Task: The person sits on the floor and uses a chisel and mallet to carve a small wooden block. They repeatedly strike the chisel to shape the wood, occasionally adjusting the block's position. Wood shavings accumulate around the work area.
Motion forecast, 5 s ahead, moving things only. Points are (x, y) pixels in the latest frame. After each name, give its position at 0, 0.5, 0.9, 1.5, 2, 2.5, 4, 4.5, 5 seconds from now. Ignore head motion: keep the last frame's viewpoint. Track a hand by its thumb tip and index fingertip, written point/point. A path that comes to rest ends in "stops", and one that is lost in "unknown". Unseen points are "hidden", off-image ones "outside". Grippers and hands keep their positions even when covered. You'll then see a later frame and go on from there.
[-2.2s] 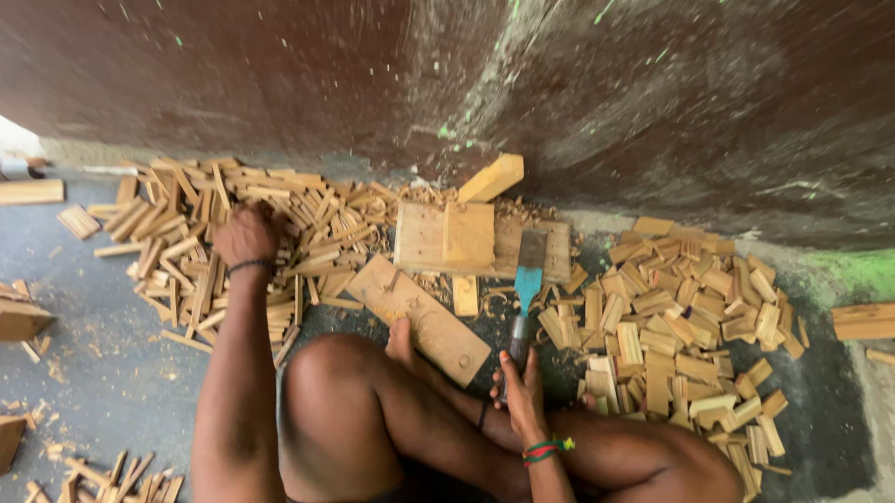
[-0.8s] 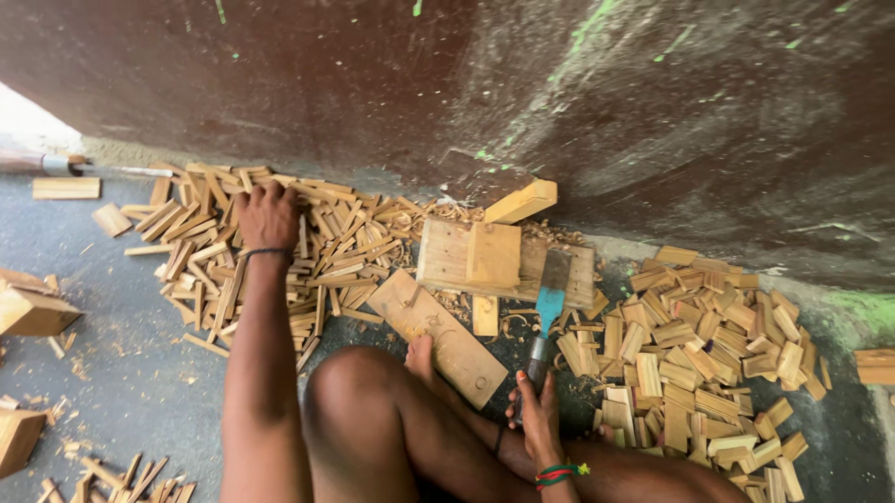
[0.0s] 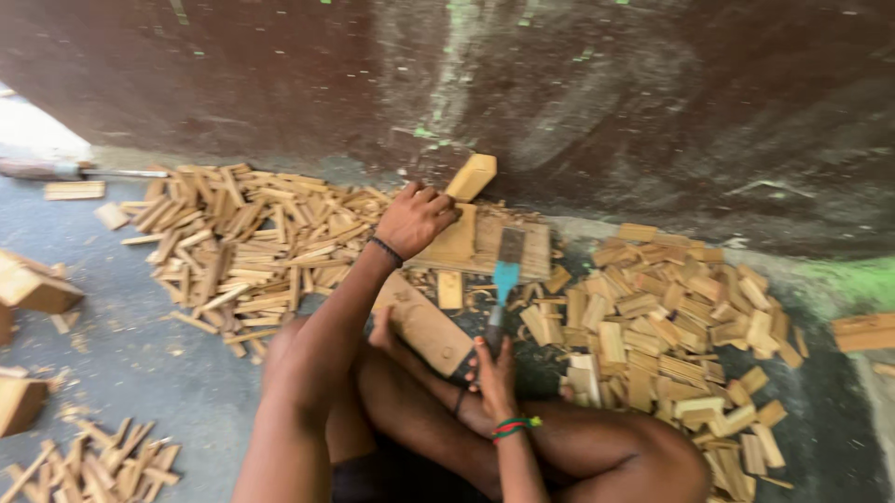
chisel with teal blade: (499, 305) (492, 304) (496, 302) (500, 302) (502, 304) (496, 308) (483, 335) (480, 330) (474, 320)
small thin wooden strip: (452, 211) (455, 222) (459, 227) (466, 224) stops
left hand: (443, 220)/(454, 213) (442, 233)/(452, 224) (458, 261)/(455, 214) (461, 254)/(450, 205) (459, 244)/(444, 202) (461, 253)/(450, 210) (527, 318)/(517, 306) (520, 306)/(499, 304) (516, 295)/(494, 292)
right hand: (478, 341)/(490, 336) (468, 341)/(476, 342) (473, 339)/(481, 340) (478, 341)/(483, 341) (480, 342)/(491, 339) (473, 345)/(481, 348) (493, 378)/(498, 352) (491, 373)/(496, 347) (478, 362)/(490, 338)

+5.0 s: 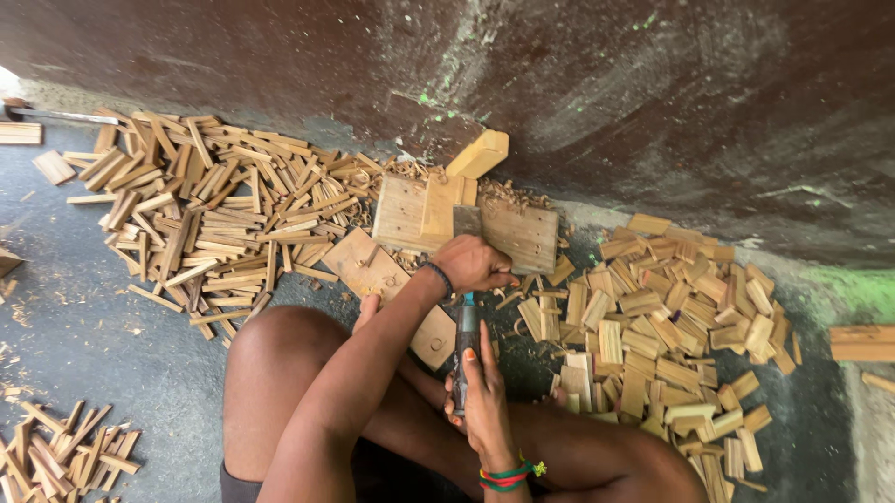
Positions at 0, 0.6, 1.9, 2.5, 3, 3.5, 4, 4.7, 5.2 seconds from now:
chisel with teal blade: (468, 305) (467, 277) (502, 312) (500, 312) (500, 311) (499, 319) (505, 316) (475, 316) (469, 306)
left hand: (515, 282)/(492, 275) (514, 252)/(498, 246) (454, 218)/(443, 199) (461, 212)/(463, 200) (456, 219)/(461, 199) (461, 215)/(462, 190) (502, 229)/(478, 174) (532, 295)/(518, 286) (524, 281)/(498, 280)
right hand: (470, 351)/(483, 324) (465, 316)/(479, 291) (502, 352)/(514, 328) (495, 353)/(513, 330) (496, 354)/(513, 331) (497, 361)/(512, 339) (499, 363)/(516, 336) (480, 363)/(491, 334) (468, 353)/(482, 326)

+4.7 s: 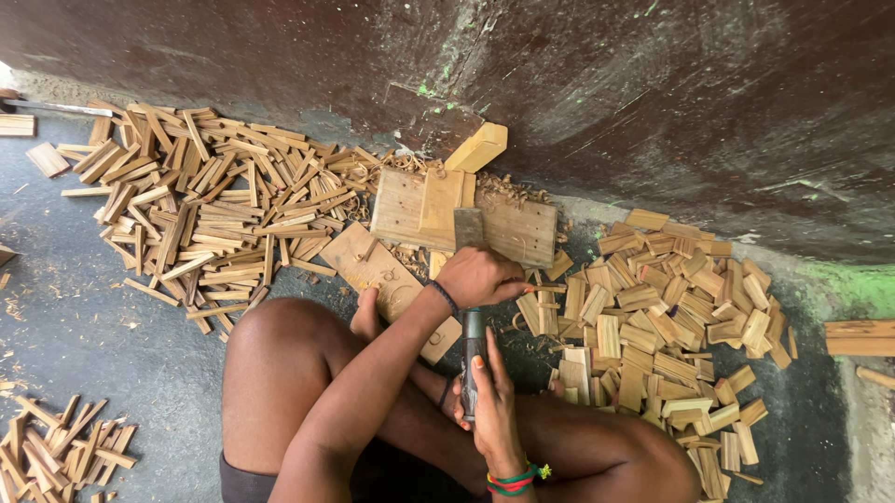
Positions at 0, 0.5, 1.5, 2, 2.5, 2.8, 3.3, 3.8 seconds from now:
chisel with teal blade: (473, 312) (467, 302) (472, 271) (499, 299) (554, 298) (524, 299) (525, 301) (514, 303)
left hand: (530, 291)/(516, 282) (522, 276)/(496, 276) (517, 243)/(495, 246) (546, 276)/(527, 271) (485, 226)/(480, 199) (467, 218)/(457, 188) (466, 213)/(446, 182) (455, 210)/(441, 177)
right hand: (478, 359)/(489, 330) (466, 349)/(480, 322) (475, 310)/(483, 285) (503, 336)/(510, 308) (548, 341)/(551, 319) (522, 345)/(528, 321) (521, 345)/(532, 321) (510, 348)/(523, 324)

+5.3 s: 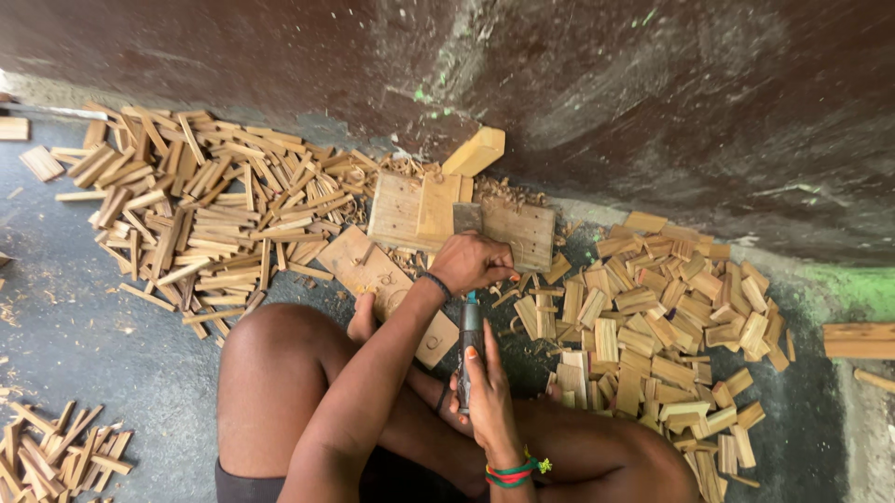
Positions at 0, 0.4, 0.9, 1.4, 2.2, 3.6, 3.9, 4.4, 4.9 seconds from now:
chisel with teal blade: (471, 303) (470, 296) (465, 269) (469, 262) (501, 308) (478, 317) (473, 313) (469, 305) (459, 276)
left hand: (514, 276)/(503, 267) (513, 265)/(504, 258) (511, 236)/(502, 227) (497, 234)/(488, 226) (470, 226)/(455, 194) (534, 299)/(519, 283) (522, 291)/(507, 282) (513, 279)/(489, 275) (505, 245)/(492, 242)
right hand: (471, 348)/(485, 321) (465, 341)/(482, 314) (453, 309)/(465, 285) (470, 301)/(476, 277) (499, 347)/(506, 324) (486, 361)/(491, 331) (481, 358)/(486, 328) (472, 350)/(479, 324) (457, 310)/(465, 287)

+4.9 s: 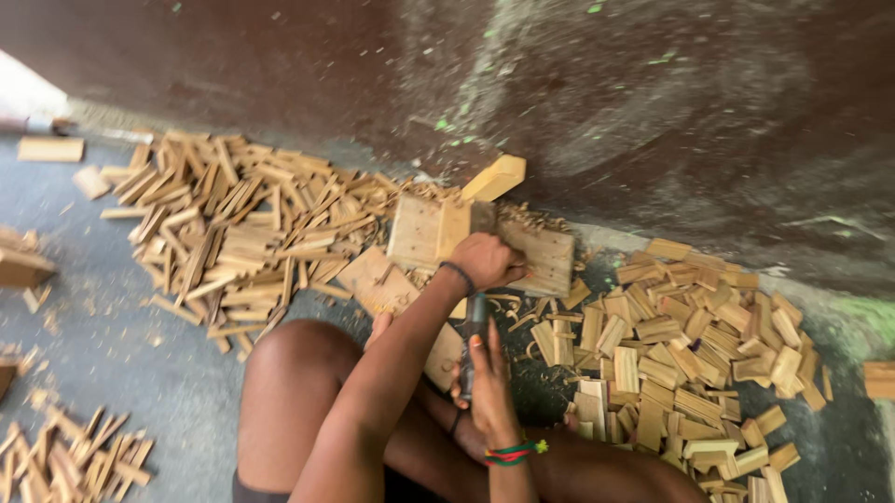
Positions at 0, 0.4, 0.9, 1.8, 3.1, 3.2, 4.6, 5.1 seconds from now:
chisel with teal blade: (477, 299) (502, 301) (493, 329) (481, 294) (516, 323) (508, 324) (491, 323) (490, 315)
left hand: (524, 269)/(512, 266) (554, 281)/(537, 274) (543, 310)/(528, 302) (533, 274)/(520, 265) (492, 231)/(480, 204) (526, 265)/(514, 236) (534, 297)/(521, 287) (535, 291)/(516, 282)
right hand: (474, 333)/(483, 310) (506, 338)/(509, 313) (496, 373)/(506, 342) (482, 334)/(493, 310) (514, 370)/(522, 343) (508, 372)/(518, 344) (486, 368)/(500, 342) (483, 359)/(495, 334)

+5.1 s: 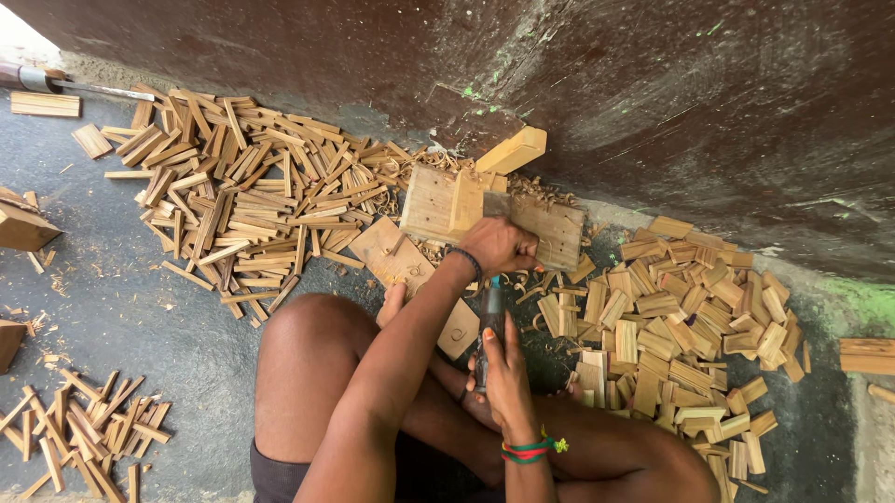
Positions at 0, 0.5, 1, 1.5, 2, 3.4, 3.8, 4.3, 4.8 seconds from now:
chisel with teal blade: (494, 289) (497, 283) (491, 265) (525, 273) (520, 284) (514, 283) (518, 269) (517, 260) (518, 261)
small thin wooden strip: (498, 186) (498, 186) (498, 186) (498, 186) (498, 186) (468, 175) (459, 142) (285, 230) hidden
left hand: (538, 267)/(520, 257) (539, 260)/(522, 250) (540, 239)/(530, 232) (493, 225)/(482, 204) (485, 207)/(472, 194) (453, 182)/(442, 181) (435, 154)/(427, 150) (273, 241)/(260, 233) (78, 402)/(36, 419)
right hand: (488, 331)/(498, 307) (490, 322)/(499, 301) (491, 303)/(487, 289) (522, 315)/(511, 307) (498, 318)/(503, 319) (489, 314)/(495, 317) (493, 302)/(499, 302) (491, 294)/(499, 293) (491, 293)/(498, 294)

